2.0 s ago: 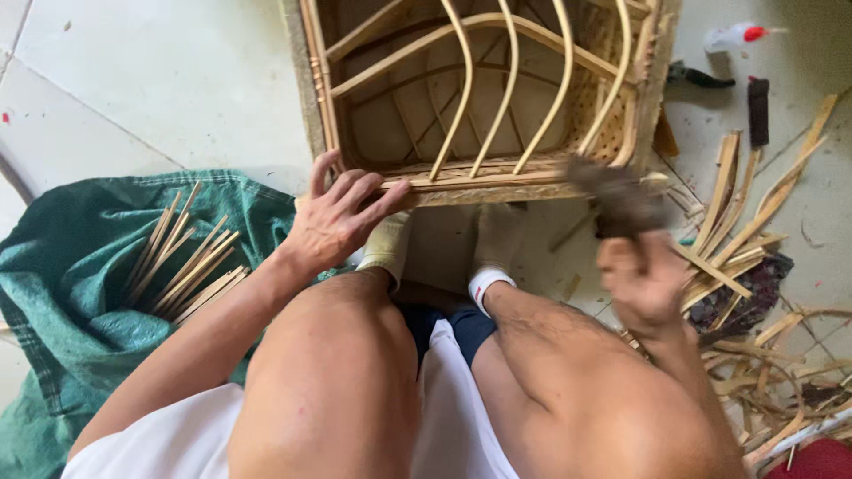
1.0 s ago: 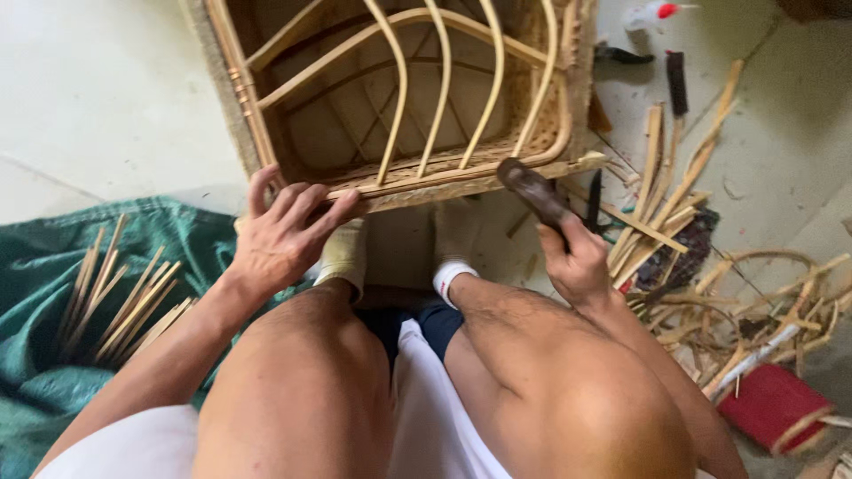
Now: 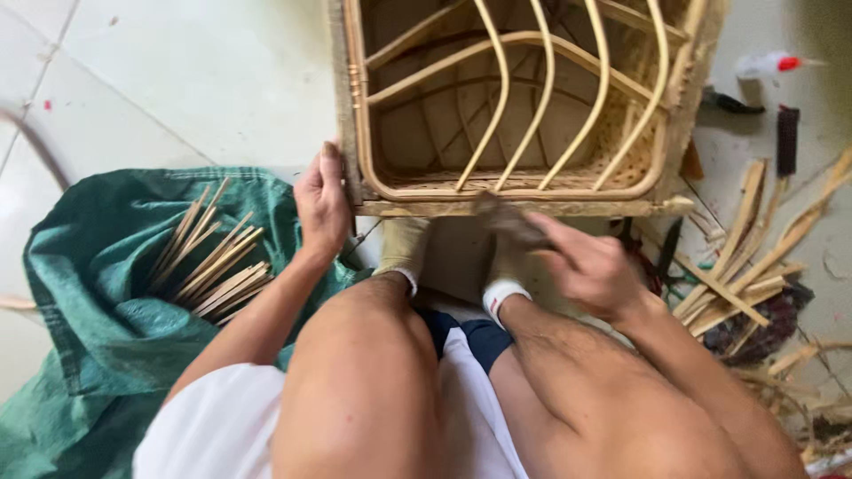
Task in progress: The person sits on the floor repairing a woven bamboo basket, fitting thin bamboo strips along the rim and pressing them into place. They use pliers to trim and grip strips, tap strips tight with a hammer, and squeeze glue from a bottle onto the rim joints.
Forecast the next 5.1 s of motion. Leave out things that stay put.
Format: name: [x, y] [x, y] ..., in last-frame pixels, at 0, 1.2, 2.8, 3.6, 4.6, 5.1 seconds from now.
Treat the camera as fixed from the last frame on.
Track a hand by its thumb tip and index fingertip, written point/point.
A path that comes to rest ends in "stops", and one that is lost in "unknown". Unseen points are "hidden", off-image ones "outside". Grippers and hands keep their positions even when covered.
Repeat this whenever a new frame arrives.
woven bamboo basket in wooden frame: [519, 87] [506, 54] [510, 81] [499, 90] [460, 76] [457, 77]
dark hammer: [532, 234] outside outside [780, 33] [724, 146] [577, 309]
left hand: [326, 153]/[346, 150] outside outside outside [383, 218]/[420, 202] [386, 218]/[403, 191]
right hand: [539, 254]/[540, 219] outside outside [748, 43]/[719, 49] [697, 162]/[677, 161] [566, 315]/[566, 320]

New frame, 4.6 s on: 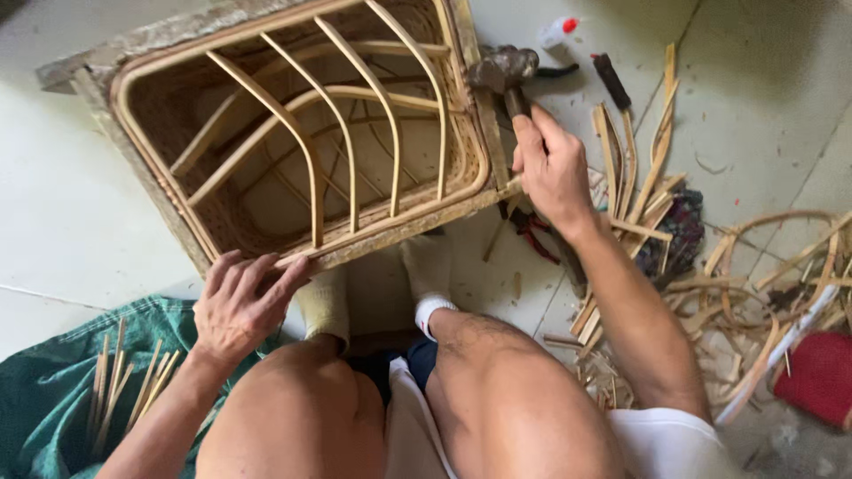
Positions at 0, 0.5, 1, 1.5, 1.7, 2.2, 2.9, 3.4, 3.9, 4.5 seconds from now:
woven bamboo basket in wooden frame: [300, 130] [297, 133] [295, 126] [287, 128] [289, 124] [289, 129] [286, 126] [290, 123] [328, 126] [375, 121]
dark hammer: [519, 109] [508, 285] [476, 283] [482, 291] [482, 291] [482, 291] [482, 291] [482, 291] [482, 291] hidden
thin bamboo strip: hidden hidden hidden hidden hidden hidden [624, 241] [644, 223] [486, 203] [312, 176]
left hand: [282, 282]/[302, 256] [287, 280]/[285, 253] [270, 279]/[254, 244] [273, 278]/[255, 241] [271, 284]/[251, 251] [256, 284]/[241, 251] [254, 285]/[241, 254] [262, 284]/[251, 249] [320, 264]/[307, 237] [323, 280]/[308, 252]
right hand: [519, 126]/[509, 130] [506, 293]/[510, 298] [469, 294]/[477, 278] [541, 167]/[541, 176] [512, 165]/[521, 176] [619, 247]/[617, 249] [620, 233]/[614, 231] [656, 208]/[652, 210] [504, 58]/[498, 54] [248, 70]/[258, 90]

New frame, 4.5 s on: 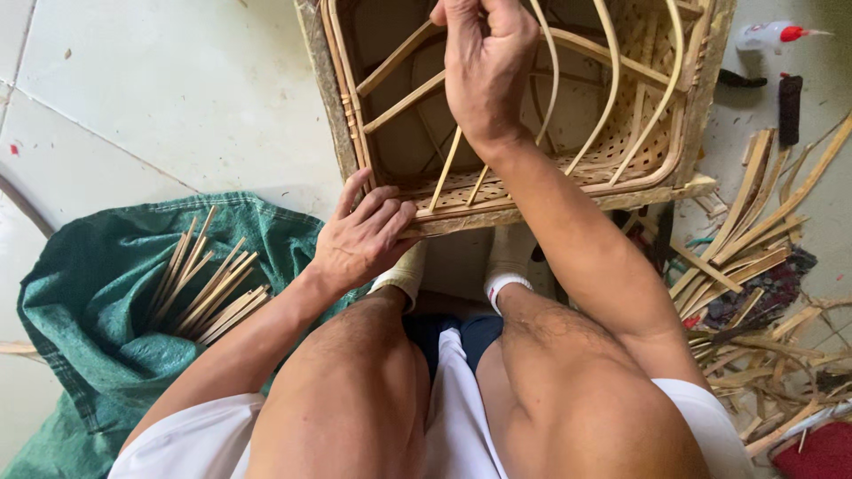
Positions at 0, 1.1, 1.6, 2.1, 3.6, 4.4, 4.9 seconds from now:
woven bamboo basket in wooden frame: [519, 80] hidden hidden [510, 75] [471, 78] [475, 72] [486, 71]
dark hammer: hidden hidden hidden hidden [647, 289] [735, 116] outside
thin bamboo strip: [459, 130] [447, 125] [449, 127] [434, 128] [454, 74] stops
right hand: outside/[443, 13] outside [405, 1]/outside [407, 31]/outside [630, 303]/[623, 309] [718, 145]/[696, 150] outside

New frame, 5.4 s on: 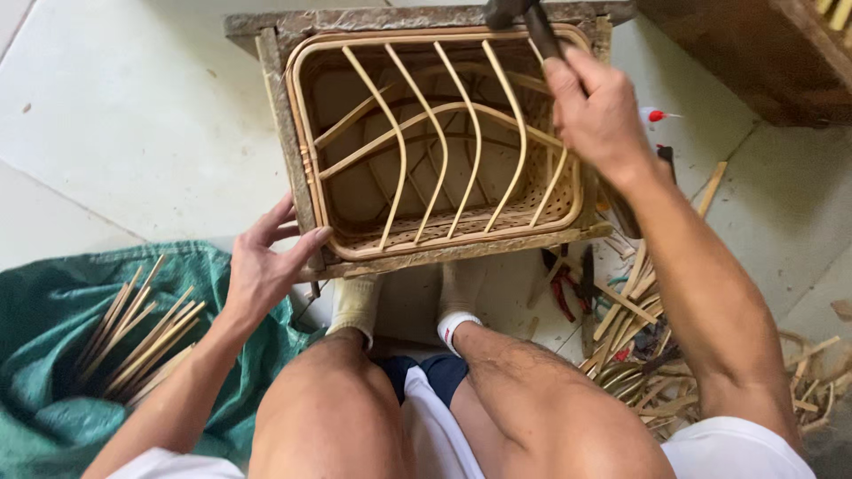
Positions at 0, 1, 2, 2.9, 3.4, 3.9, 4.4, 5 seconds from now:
woven bamboo basket in wooden frame: [437, 140] [460, 122] [439, 90] [415, 89] [402, 111] [450, 142] [453, 140] [463, 133]
dark hammer: [549, 47] [361, 50] [576, 300] [632, 19] [618, 107] [612, 254] [541, 296] [497, 285]
left hand: [324, 233]/[299, 185] [282, 218]/[305, 204] [207, 135]/[249, 131] [311, 176]/[316, 180] [303, 126]/[283, 86] [350, 91]/[343, 78] [345, 91]/[343, 84] [380, 254]/[362, 198]
right hand: [553, 66]/[543, 71] [363, 68]/[353, 49] [565, 328]/[579, 316] outside [593, 122]/[604, 124] [589, 275]/[587, 270] [533, 317]/[547, 295] [513, 305]/[509, 280]

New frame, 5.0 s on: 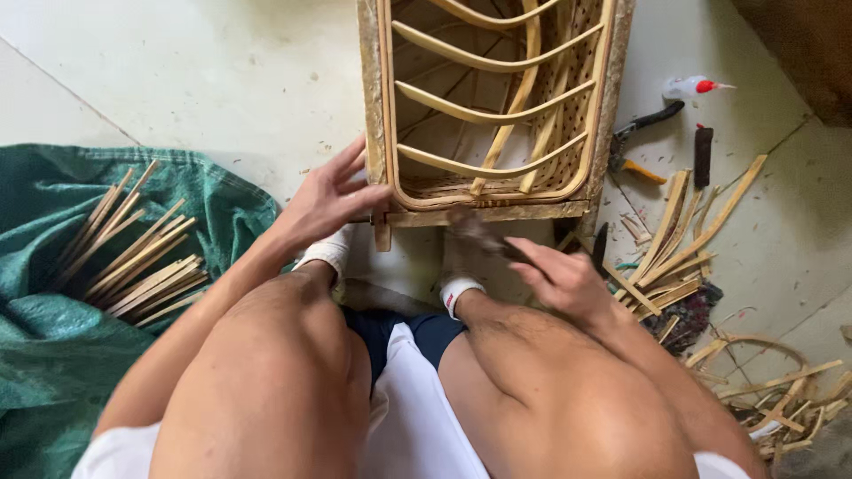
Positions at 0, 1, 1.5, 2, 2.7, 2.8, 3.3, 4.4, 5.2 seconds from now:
woven bamboo basket in wooden frame: [493, 73] [439, 92] [461, 90] [488, 86] [512, 81] [509, 78] [505, 83] [471, 57] [441, 58]
dark hammer: [503, 247] [509, 279] stops
red-handled pliers: [573, 265] [573, 265] [569, 280] [584, 257] [453, 159] [450, 159] [449, 171] [563, 267] [557, 260]
left hand: [382, 192]/[372, 131] [390, 216]/[387, 215] [350, 167]/[338, 171] [388, 175]/[355, 183] [407, 205]/[365, 198] [409, 205]/[368, 196] [410, 207]/[369, 200] [410, 231]/[422, 195] [357, 62]/[345, 25]
right hand: [516, 270]/[517, 242] [513, 311]/[516, 305] [557, 303]/[579, 289] [610, 294]/[594, 254] [533, 183]/[495, 150] [520, 177]/[497, 154] [515, 181]/[527, 162] [542, 282]/[562, 281] [641, 100]/[708, 86]

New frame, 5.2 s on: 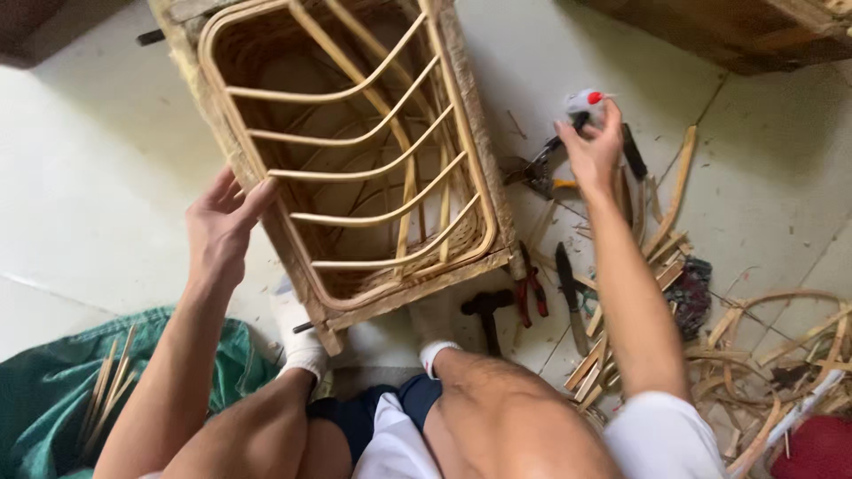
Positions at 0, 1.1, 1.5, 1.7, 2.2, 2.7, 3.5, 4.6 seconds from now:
woven bamboo basket in wooden frame: [353, 146] [384, 124] [377, 120] [378, 118] [381, 129] [373, 138] [372, 142] [361, 145]
white glue bottle with red cap: [587, 105] outside outside outside outside outside outside [471, 50]
left hand: [269, 187]/[254, 156] [253, 33]/outside [252, 28]/outside [252, 29]/outside [248, 29]/outside [240, 39]/outside [234, 47]/outside [221, 63]/outside
right hand: [553, 115]/[609, 83] [358, 3]/outside outside outside outside outside outside [478, 51]/[475, 74]

